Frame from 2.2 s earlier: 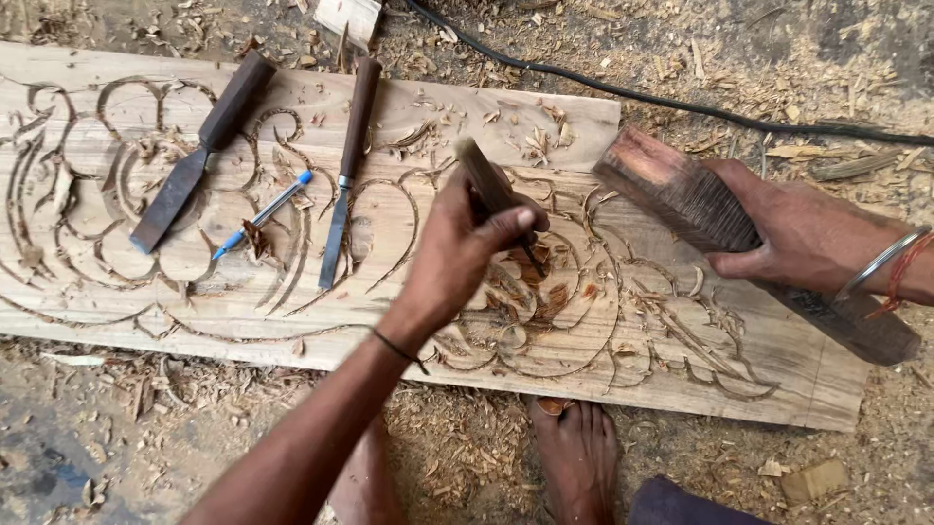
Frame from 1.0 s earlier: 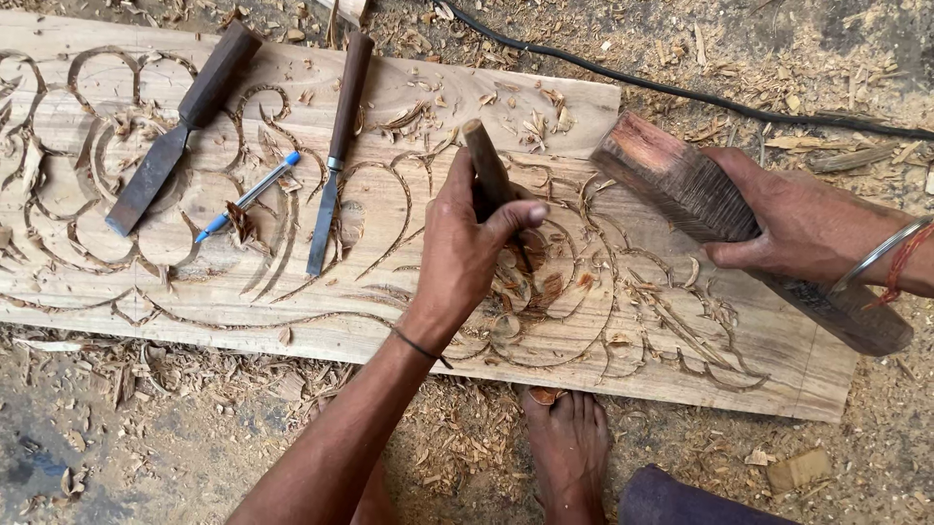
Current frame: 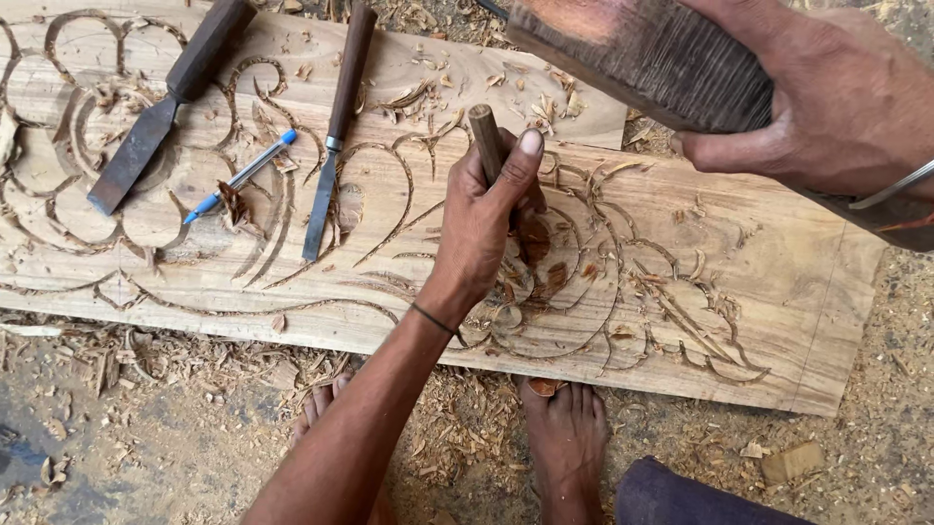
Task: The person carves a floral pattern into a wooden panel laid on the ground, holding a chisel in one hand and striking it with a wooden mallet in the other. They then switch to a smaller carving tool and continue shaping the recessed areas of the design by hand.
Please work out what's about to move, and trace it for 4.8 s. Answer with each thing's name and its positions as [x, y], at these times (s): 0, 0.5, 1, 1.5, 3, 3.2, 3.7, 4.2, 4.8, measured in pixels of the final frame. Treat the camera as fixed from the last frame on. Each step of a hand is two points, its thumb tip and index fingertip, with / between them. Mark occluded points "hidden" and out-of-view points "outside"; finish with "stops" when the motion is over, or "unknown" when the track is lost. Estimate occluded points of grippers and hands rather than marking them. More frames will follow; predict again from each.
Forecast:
dark wooden mallet: [744, 99] [737, 42] [713, 43] [718, 68] [692, 91] [658, 86] [663, 71] [699, 63] [709, 85]
small thin-bladed gouge with wooden handle: [505, 187] [511, 180] [518, 177] [531, 186] [488, 182] [481, 185] [482, 193] [509, 194] [495, 193]
left hand: [532, 144]/[520, 179] [543, 123]/[518, 176] [549, 124]/[531, 172] [573, 155]/[557, 208] [506, 115]/[496, 168] [490, 116]/[491, 171] [496, 122]/[481, 182] [539, 130]/[529, 187] [515, 126]/[501, 181]
right hand: [527, 386]/[560, 373] [525, 400]/[558, 375] [523, 389]/[558, 378] [534, 400]/[536, 364] [521, 396]/[527, 379] [524, 402]/[520, 370] [506, 381]/[550, 378] [519, 373]/[556, 378] [526, 392]/[532, 372]

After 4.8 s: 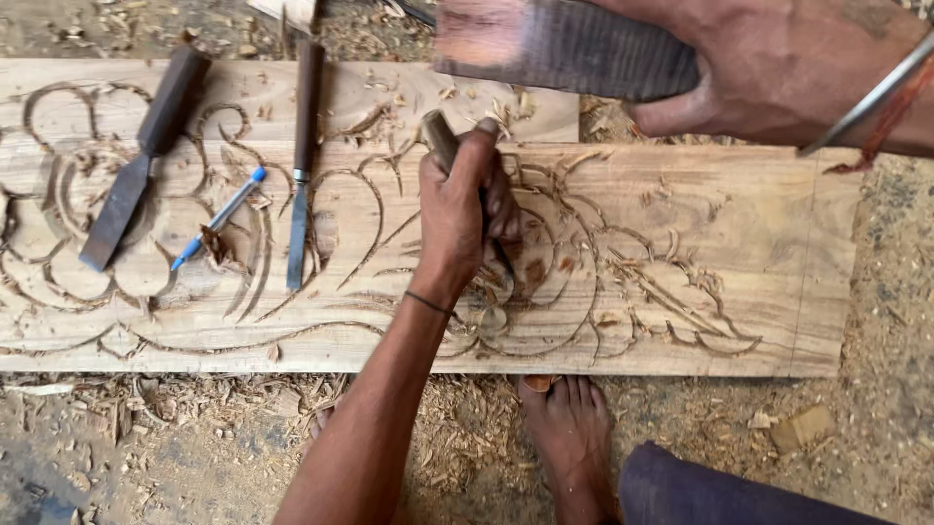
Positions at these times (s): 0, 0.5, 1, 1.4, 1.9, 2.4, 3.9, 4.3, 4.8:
dark wooden mallet: [679, 61] [682, 59] [637, 35] [641, 70] [668, 57] [676, 33] [729, 209] [713, 218] [714, 216]
small thin-bladed gouge with wooden handle: [473, 198] [468, 202] [480, 192] [477, 188] [464, 191] [492, 179] [426, 169] [406, 186] [373, 219]
left hand: [483, 131]/[478, 186] [471, 124]/[478, 185] [500, 131]/[509, 179] [500, 143]/[502, 183] [468, 137]/[483, 173] [520, 132]/[503, 153] [406, 125]/[427, 98] [402, 115]/[423, 133] [389, 145]/[344, 99]
right hand: [540, 389]/[544, 369] [530, 390]/[554, 367] [538, 403]/[554, 387] [549, 407]/[534, 370] [528, 396]/[564, 378] [542, 399]/[537, 370] [541, 386]/[548, 360] [688, 237]/[722, 173] [647, 183]/[646, 109]

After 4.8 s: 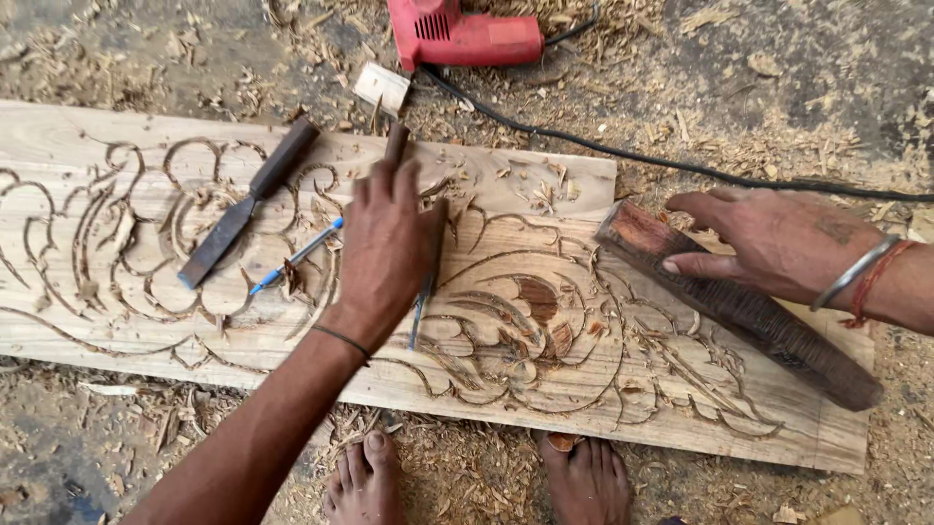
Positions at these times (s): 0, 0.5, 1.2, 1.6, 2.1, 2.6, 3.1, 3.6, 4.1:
long narrow flat chisel with dark handle: [376, 219] [367, 117] [537, 181] [645, 309] [877, 510] [632, 478] [562, 451] [566, 454] [576, 442]
left hand: [438, 209]/[406, 168] [381, 138]/[354, 100] [570, 185]/[574, 162] [658, 300]/[677, 278] [539, 386]/[581, 347] [577, 455]/[596, 429] [567, 379]/[590, 392] [568, 379]/[595, 399] [572, 362]/[601, 389]
right hand: [672, 267]/[672, 201] [731, 271]/[737, 211] [713, 249]/[682, 251] [720, 268]/[698, 348] outside outside/[652, 509] outside/[589, 477] outside/[583, 479] [578, 523]/[593, 466]

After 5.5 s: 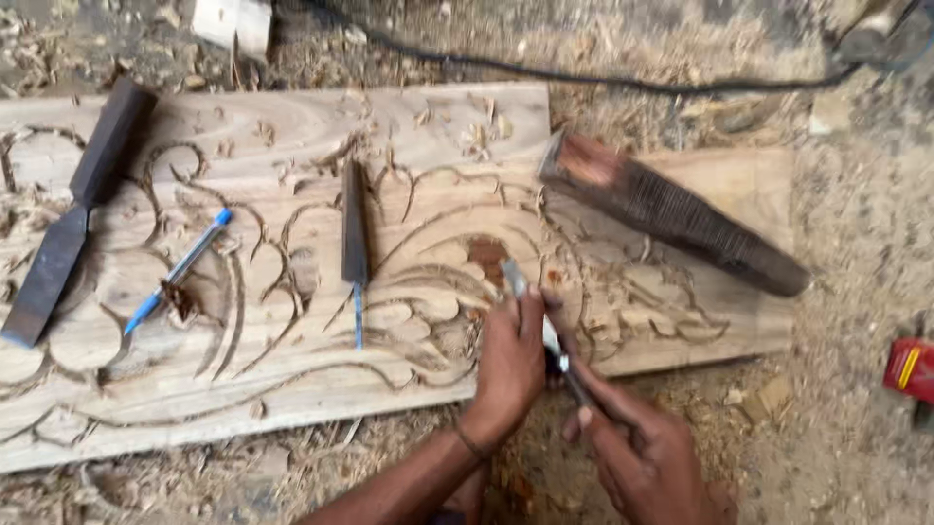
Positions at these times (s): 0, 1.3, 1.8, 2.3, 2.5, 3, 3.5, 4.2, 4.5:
long narrow flat chisel with dark handle: [562, 362] [556, 384] [544, 382] [535, 368] [537, 352] [543, 365] [536, 360] [541, 359] [542, 374]
left hand: [532, 287]/[555, 314] [522, 297]/[543, 329] [515, 299]/[542, 324] [510, 303]/[536, 330] [511, 290]/[540, 318] [516, 293]/[540, 330] [515, 288]/[538, 317] stops
right hand: [591, 415]/[582, 360] [577, 427]/[576, 384] [572, 448]/[572, 403] [555, 425]/[556, 381] [554, 412]/[556, 370] [560, 420]/[559, 381] [552, 410]/[555, 372] [552, 408]/[555, 367] [555, 422]/[557, 379]

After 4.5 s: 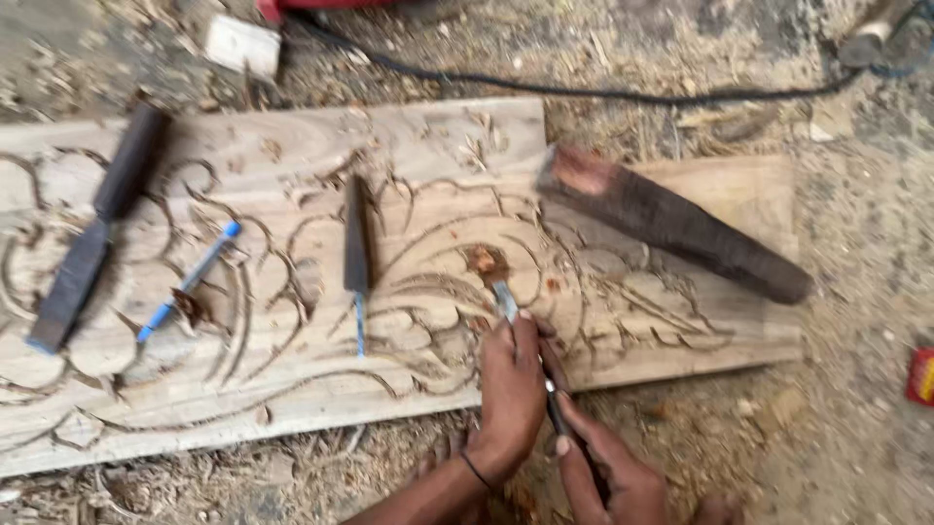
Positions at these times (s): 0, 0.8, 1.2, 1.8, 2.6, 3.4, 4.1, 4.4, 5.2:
long narrow flat chisel with dark handle: [549, 385] [552, 363] [558, 374] [541, 364] [538, 351] [543, 371] [543, 356] stops
left hand: [522, 302]/[551, 331] [528, 304]/[557, 328] [532, 298]/[563, 329] [516, 286]/[544, 313] [519, 303]/[553, 320] [525, 306]/[544, 336] [523, 299]/[543, 333] [526, 291]/[546, 325] [523, 300]/[558, 323]
right hand: [563, 434]/[564, 391] [572, 422]/[571, 379] [579, 422]/[578, 377] [558, 423]/[558, 380] [553, 409]/[548, 368] [557, 417]/[552, 372] [559, 402]/[559, 364] [555, 397]/[555, 356] [566, 415]/[560, 371]

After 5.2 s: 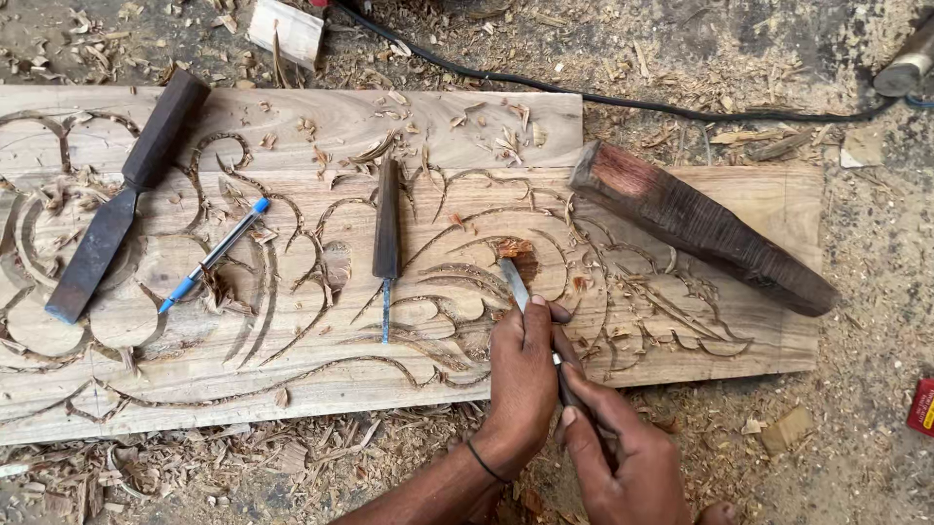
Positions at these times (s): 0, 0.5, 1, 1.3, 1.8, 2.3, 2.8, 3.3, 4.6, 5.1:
long narrow flat chisel with dark handle: [555, 357] [547, 353] [549, 356] [544, 351] [535, 342] [541, 347] [534, 342] [543, 334] [553, 347] [554, 344]
left hand: [535, 302]/[568, 326] [530, 295]/[560, 321] [532, 296]/[554, 327] [527, 283]/[552, 315] [518, 270]/[545, 301] [520, 277]/[551, 300] [516, 264]/[547, 290] [525, 263]/[554, 288] [536, 292]/[553, 302] [532, 291]/[561, 308]
right hand: [572, 418]/[568, 375] [562, 412]/[563, 365] [561, 406]/[563, 368] [558, 402]/[558, 362] [557, 401]/[555, 361] [574, 424]/[568, 422] [569, 442]/[570, 436] [564, 418]/[573, 397] [569, 405]/[569, 345] [567, 398]/[569, 346]

